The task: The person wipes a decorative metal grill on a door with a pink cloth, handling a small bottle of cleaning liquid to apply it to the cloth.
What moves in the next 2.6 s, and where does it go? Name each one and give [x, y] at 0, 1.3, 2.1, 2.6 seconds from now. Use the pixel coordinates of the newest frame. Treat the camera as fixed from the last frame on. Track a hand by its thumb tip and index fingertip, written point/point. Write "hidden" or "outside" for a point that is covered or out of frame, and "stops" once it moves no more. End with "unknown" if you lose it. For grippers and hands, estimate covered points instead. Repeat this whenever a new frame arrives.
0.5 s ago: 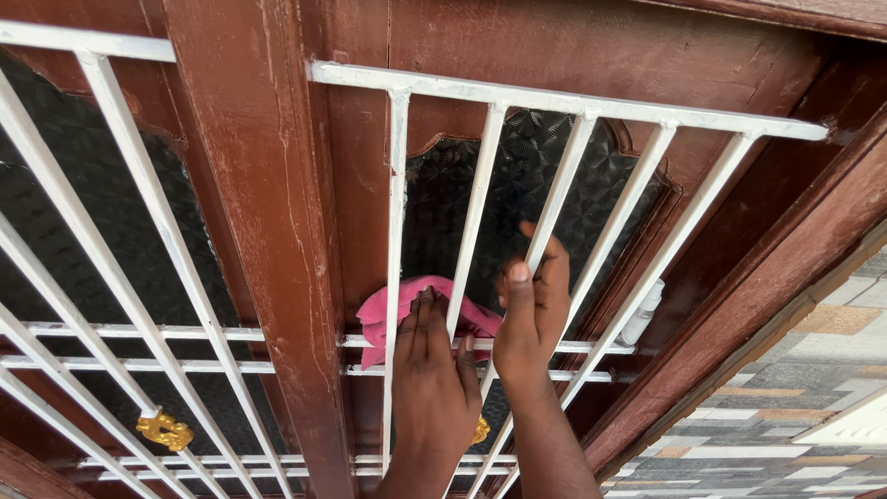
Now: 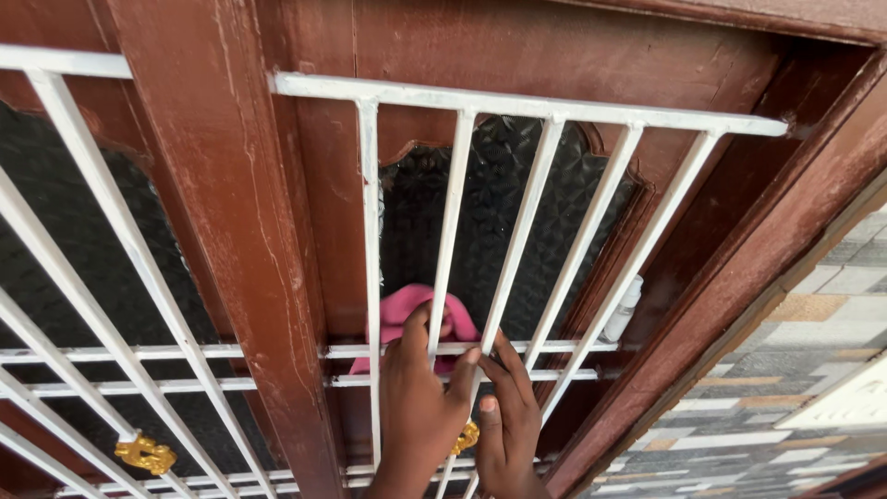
pink cloth: [413, 322] [514, 288] [500, 289] [530, 285]
left hand: [475, 353]/[432, 305] [484, 281]/[508, 248] stops
right hand: [497, 390]/[484, 354] [598, 351]/[594, 329] [565, 283]/[512, 290] [534, 319]/[546, 274]

